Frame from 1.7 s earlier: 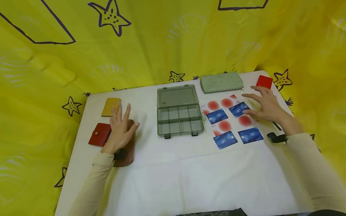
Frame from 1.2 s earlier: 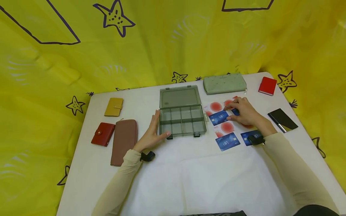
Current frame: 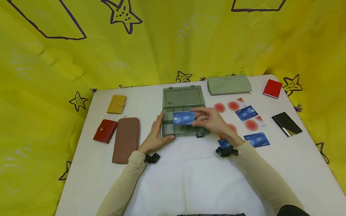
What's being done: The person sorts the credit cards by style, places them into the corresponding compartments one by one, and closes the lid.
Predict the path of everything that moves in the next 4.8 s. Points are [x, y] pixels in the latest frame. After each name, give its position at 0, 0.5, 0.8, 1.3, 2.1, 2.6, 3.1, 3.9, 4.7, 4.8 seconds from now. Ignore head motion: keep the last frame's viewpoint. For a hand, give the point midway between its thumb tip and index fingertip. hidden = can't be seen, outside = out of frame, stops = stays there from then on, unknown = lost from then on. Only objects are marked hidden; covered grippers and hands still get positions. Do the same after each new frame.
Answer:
blue VIP card: [184, 118] [175, 129] [175, 129] [175, 129] [175, 129] [175, 129] hidden hidden hidden hidden
blue VIP card: [247, 113] [247, 113] [247, 113] [247, 113] [248, 106] [187, 120] [176, 130] stops
blue VIP card: [225, 143] [225, 143] [225, 143] [225, 143] [225, 143] [225, 143] [225, 143] [231, 145] [226, 124] [216, 121]
right hand: [195, 118] [187, 122] [232, 107] [254, 110] [256, 103] [197, 119] [194, 124] [239, 144] [235, 120] [225, 117]

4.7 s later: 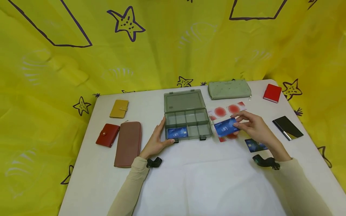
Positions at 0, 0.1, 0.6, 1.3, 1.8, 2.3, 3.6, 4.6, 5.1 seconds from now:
blue VIP card: [227, 127] [216, 125] [180, 126] [177, 133] [177, 133] [177, 133] hidden hidden hidden
blue VIP card: [256, 145] [256, 145] [256, 145] [256, 145] [257, 143] [257, 143] [176, 132] stops
right hand: [235, 123] [226, 120] [189, 124] [226, 125] [264, 143] [264, 141] [186, 130] [226, 112] [228, 107]

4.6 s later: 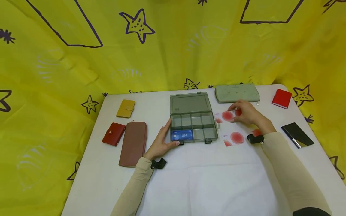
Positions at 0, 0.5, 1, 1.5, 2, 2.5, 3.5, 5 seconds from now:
white card with red circle: [225, 116] [226, 114] [222, 107] [207, 131] [204, 134] [204, 134] [204, 134] hidden
white card with red circle: [239, 112] [239, 112] [239, 112] [239, 112] [242, 112] [244, 113] [239, 115] [203, 135]
right hand: [232, 116] [235, 111] [233, 108] [216, 131] [233, 118] [251, 111] [248, 113] [238, 134]

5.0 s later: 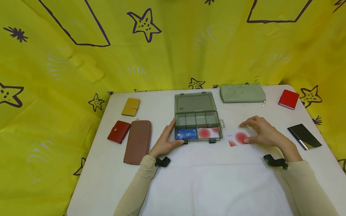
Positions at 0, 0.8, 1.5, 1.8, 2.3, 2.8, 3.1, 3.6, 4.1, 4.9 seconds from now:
white card with red circle: [238, 139] [240, 126] [214, 123] [211, 129] [208, 133] stops
white card with red circle: [268, 134] [268, 134] [268, 134] [268, 134] [268, 134] [268, 134] [268, 134] [268, 134] [262, 120] [209, 125]
right hand: [243, 134] [247, 124] [224, 124] [219, 130] [233, 124] [273, 130] [277, 134] [277, 134] [271, 121] [219, 126]

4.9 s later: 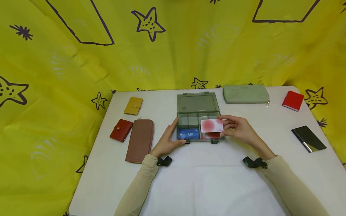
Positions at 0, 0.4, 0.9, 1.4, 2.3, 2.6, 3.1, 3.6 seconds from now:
translucent green compartment box: [200, 119] [200, 119] [200, 119] [200, 119] [200, 126] stops
white card with red circle: [212, 125] [208, 131] [211, 133] [211, 133] hidden hidden hidden hidden
right hand: [222, 126] [216, 132] [219, 118] [226, 112] [223, 123] [221, 131] [215, 131] [216, 130]

